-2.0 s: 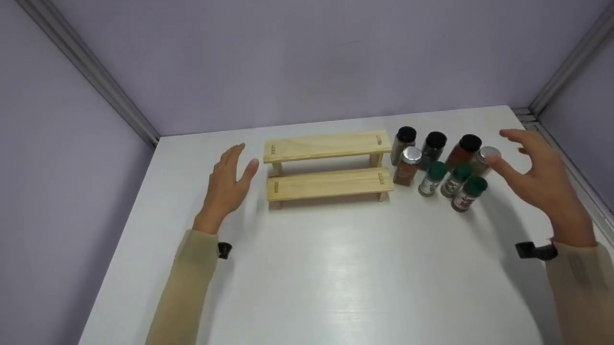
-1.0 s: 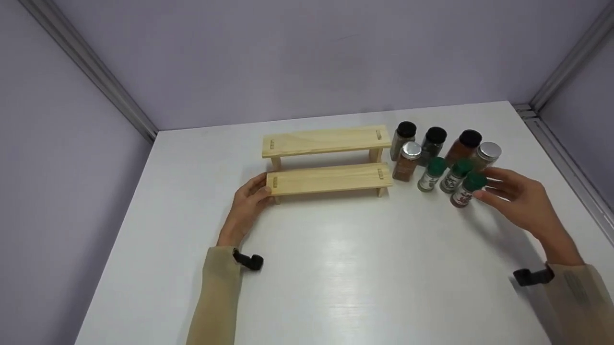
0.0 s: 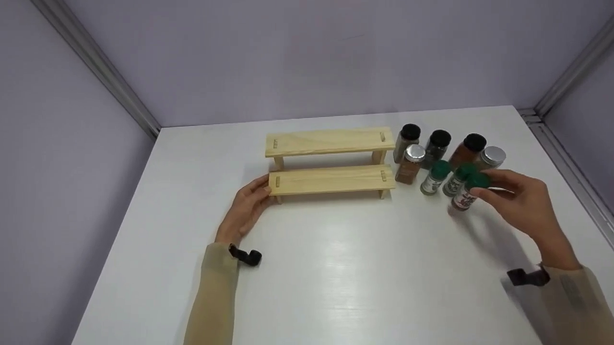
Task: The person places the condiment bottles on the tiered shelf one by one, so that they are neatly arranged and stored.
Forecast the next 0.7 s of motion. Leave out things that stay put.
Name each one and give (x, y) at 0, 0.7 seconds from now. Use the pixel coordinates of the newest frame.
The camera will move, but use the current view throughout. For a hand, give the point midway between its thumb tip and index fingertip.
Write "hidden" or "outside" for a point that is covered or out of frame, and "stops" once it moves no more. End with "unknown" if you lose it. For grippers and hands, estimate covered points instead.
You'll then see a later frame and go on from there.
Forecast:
green-capped bottle of red spice: (470, 192) (453, 169)
right hand: (476, 182) (460, 157)

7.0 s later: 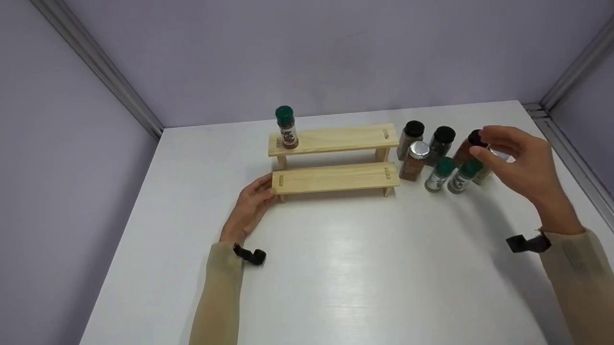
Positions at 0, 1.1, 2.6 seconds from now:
green-capped bottle of gray-green herbs: (464, 176) (463, 176) (480, 152)
right hand: (475, 142) (470, 166) (483, 140)

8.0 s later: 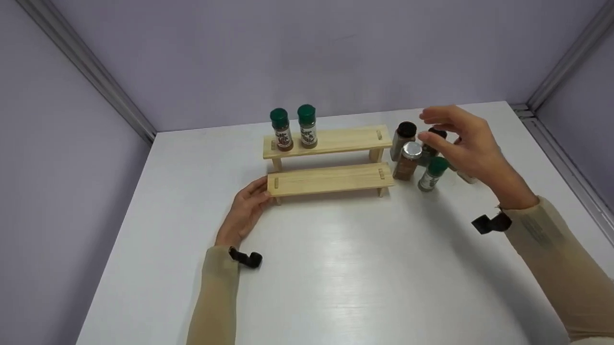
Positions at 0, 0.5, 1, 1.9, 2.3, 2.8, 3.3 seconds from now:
green-capped bottle of pale herbs: (433, 174) (433, 174) (432, 174) (435, 165) (438, 152) (417, 138) (390, 125)
right hand: (420, 126) (437, 152) (433, 164) (439, 156) (444, 141) (424, 127) (397, 117)

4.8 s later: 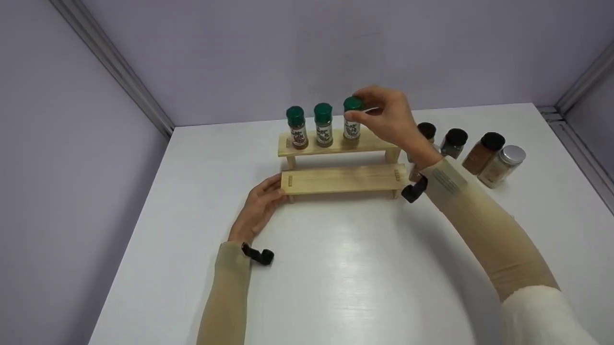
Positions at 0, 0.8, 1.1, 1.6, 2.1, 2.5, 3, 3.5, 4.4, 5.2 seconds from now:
silver-capped jar of brown spice: (416, 171) (416, 171) (416, 171) (416, 171) (416, 171) (416, 171) (426, 163) (425, 163) (431, 161) (442, 143)
right hand: (349, 106) (348, 110) (354, 106) (388, 104) (417, 121) (427, 138) (428, 151) (425, 158) (431, 154) (441, 135)

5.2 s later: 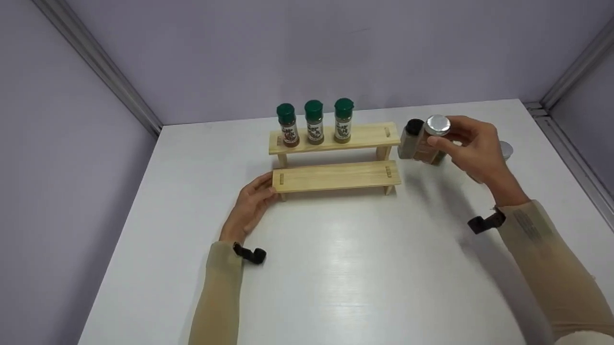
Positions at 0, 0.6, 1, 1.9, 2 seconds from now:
silver-capped jar of brown spice: (432, 139) (417, 126) (401, 116) (376, 116) (375, 116)
right hand: (431, 131) (415, 118) (399, 108) (374, 105) (374, 106)

